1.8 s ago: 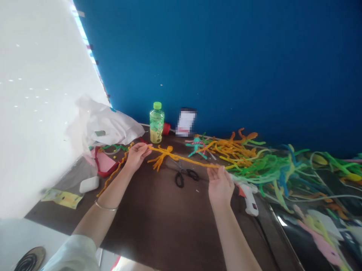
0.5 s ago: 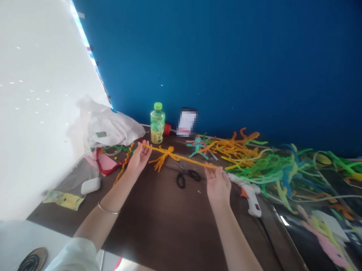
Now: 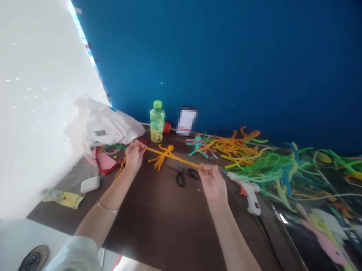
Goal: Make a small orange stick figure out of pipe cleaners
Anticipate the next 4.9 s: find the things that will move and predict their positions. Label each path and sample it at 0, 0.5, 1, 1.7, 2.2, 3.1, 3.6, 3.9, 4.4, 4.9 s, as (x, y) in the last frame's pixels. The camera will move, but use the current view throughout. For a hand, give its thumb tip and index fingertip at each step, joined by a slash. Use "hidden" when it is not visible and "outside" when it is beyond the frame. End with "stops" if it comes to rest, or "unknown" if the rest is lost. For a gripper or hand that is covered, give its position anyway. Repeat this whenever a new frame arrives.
long orange pipe cleaner: (173, 157) (179, 162) (176, 189) (188, 205) (185, 209) (170, 197) (170, 193) (170, 193) (171, 197) (168, 194)
orange pipe cleaner stick figure: (163, 156) (163, 156) (163, 156) (170, 149) (178, 150) (174, 148) (178, 148) (178, 148) (177, 149) (175, 150)
left hand: (139, 139)/(139, 145) (143, 142)/(142, 148) (127, 138)/(135, 136) (169, 153)/(169, 154) (177, 152)/(181, 152) (172, 152)/(175, 149) (174, 155)/(176, 150) (173, 155)/(176, 149) (173, 154)/(176, 150) (172, 152)/(174, 150)
right hand: (216, 162)/(214, 169) (221, 163)/(218, 172) (223, 164)/(215, 168) (210, 163)/(210, 161) (180, 163)/(176, 162) (176, 155)/(176, 156) (179, 151)/(177, 152) (178, 151)/(176, 151) (178, 160)/(173, 154) (178, 158)/(177, 154)

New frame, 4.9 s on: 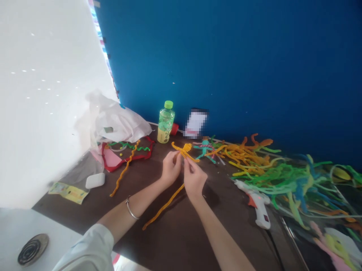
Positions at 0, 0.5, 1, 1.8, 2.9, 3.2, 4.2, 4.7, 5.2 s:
long orange pipe cleaner: (173, 197) (178, 196) (179, 195) (185, 199) (181, 201) (180, 198) (174, 196) (177, 193) (203, 195)
orange pipe cleaner stick figure: (183, 153) (185, 154) (184, 157) (183, 158) (185, 159) (186, 159) (186, 159) (184, 161) (186, 167)
left hand: (180, 155)/(182, 153) (182, 154)/(184, 154) (185, 156)/(180, 162) (182, 156)/(176, 161) (185, 159)/(181, 163) (187, 160)/(182, 163) (186, 160)/(182, 164) (184, 159)/(179, 164) (186, 165)/(183, 167)
right hand: (186, 161)/(185, 157) (187, 160)/(187, 158) (189, 160)/(188, 160) (191, 163)/(189, 162) (188, 163)/(187, 161) (188, 162)/(187, 162) (189, 160)/(187, 163) (187, 162)/(187, 163) (196, 169)/(194, 171)

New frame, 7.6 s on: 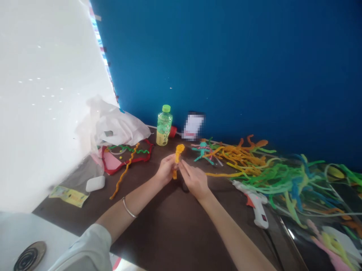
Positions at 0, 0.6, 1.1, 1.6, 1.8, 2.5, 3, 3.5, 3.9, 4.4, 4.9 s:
long orange pipe cleaner: (215, 175) (219, 178) (213, 153) (216, 147) (211, 141) (212, 170) (214, 177) (214, 189) (217, 190) (214, 190) (212, 197)
orange pipe cleaner stick figure: (178, 157) (179, 159) (183, 166) (194, 180) (193, 179) (177, 157) (177, 159) (179, 159) (181, 160) (183, 163) (188, 161)
left hand: (180, 157)/(179, 157) (178, 159)/(176, 159) (184, 165)/(184, 165) (192, 179)/(192, 179) (191, 177)/(191, 177) (178, 159)/(178, 158) (176, 159)/(174, 158) (177, 159)/(176, 158) (180, 162)/(179, 159) (182, 164)/(182, 163) (188, 165)/(187, 163)
right hand: (185, 170)/(177, 164) (187, 162)/(185, 163) (192, 166)/(190, 167) (194, 164)/(192, 165) (190, 161)/(188, 161) (182, 163)/(180, 165) (183, 166)/(181, 167) (184, 161)/(183, 161) (185, 162)/(185, 159) (187, 163)/(184, 161) (191, 162)/(189, 162)

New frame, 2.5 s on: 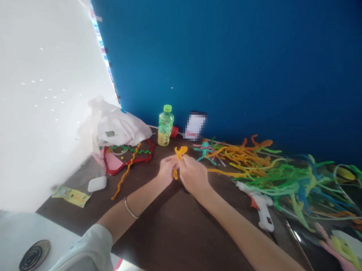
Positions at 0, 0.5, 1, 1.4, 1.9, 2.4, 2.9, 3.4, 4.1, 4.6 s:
long orange pipe cleaner: (215, 171) (217, 178) (217, 190) (220, 191) (217, 192) (215, 198) (214, 197) (216, 196) (222, 199) (223, 203)
orange pipe cleaner stick figure: (179, 157) (178, 159) (180, 159) (183, 161) (185, 163) (190, 161) (187, 161) (186, 161) (190, 165) (191, 164)
left hand: (180, 159)/(179, 159) (178, 159)/(175, 159) (179, 160)/(177, 158) (182, 162)/(181, 160) (184, 164)/(184, 164) (190, 166)/(189, 163) (188, 164)/(187, 164) (186, 162)/(184, 164) (185, 169)/(183, 167) (189, 165)/(189, 168)
right hand: (184, 164)/(181, 166) (185, 166)/(183, 167) (186, 162)/(185, 162) (187, 162)/(187, 160) (189, 164)/(186, 162) (193, 163)/(191, 162) (192, 164)/(190, 163) (191, 166)/(189, 165) (191, 169)/(191, 166) (193, 166)/(191, 166)

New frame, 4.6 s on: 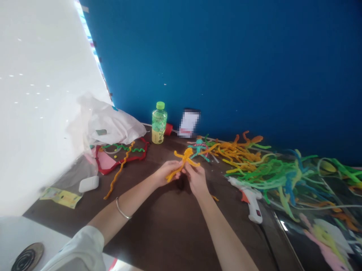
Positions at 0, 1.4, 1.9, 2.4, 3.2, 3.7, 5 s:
long orange pipe cleaner: (214, 198) (209, 187) (208, 178) (209, 184) (208, 183) (208, 178) (209, 199)
left hand: (182, 162)/(182, 165) (178, 158)/(179, 159) (178, 166)/(178, 165) (182, 164)/(179, 157) (181, 160)/(181, 164) (179, 167)/(180, 169) (183, 162)/(182, 171)

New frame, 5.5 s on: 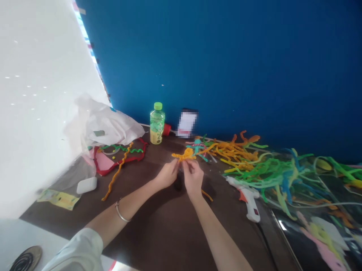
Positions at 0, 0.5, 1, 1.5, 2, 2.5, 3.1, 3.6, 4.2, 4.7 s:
long orange pipe cleaner: (206, 194) (206, 190) (205, 191) (204, 192) (203, 192) (205, 190) (190, 194) (190, 199) (188, 194) (187, 190)
orange pipe cleaner stick figure: (184, 157) (181, 155) (181, 160) (184, 157) (180, 157) (178, 156) (181, 162) (183, 158) (180, 157) (178, 162)
left hand: (181, 164)/(179, 169) (179, 157)/(179, 164) (177, 164)/(171, 170) (180, 162)/(177, 158) (180, 162)/(179, 162) (179, 160)/(178, 163) (177, 167)/(176, 169) (181, 164)/(181, 165) (177, 161)/(176, 163) (176, 166)/(175, 169)
right hand: (184, 161)/(183, 160) (183, 161)/(179, 159) (182, 165)/(180, 163) (184, 161)/(182, 159) (181, 164)/(179, 161) (184, 163)/(182, 162) (181, 166)/(179, 166) (184, 162)/(182, 162) (181, 162)/(179, 161) (180, 165)/(179, 164)

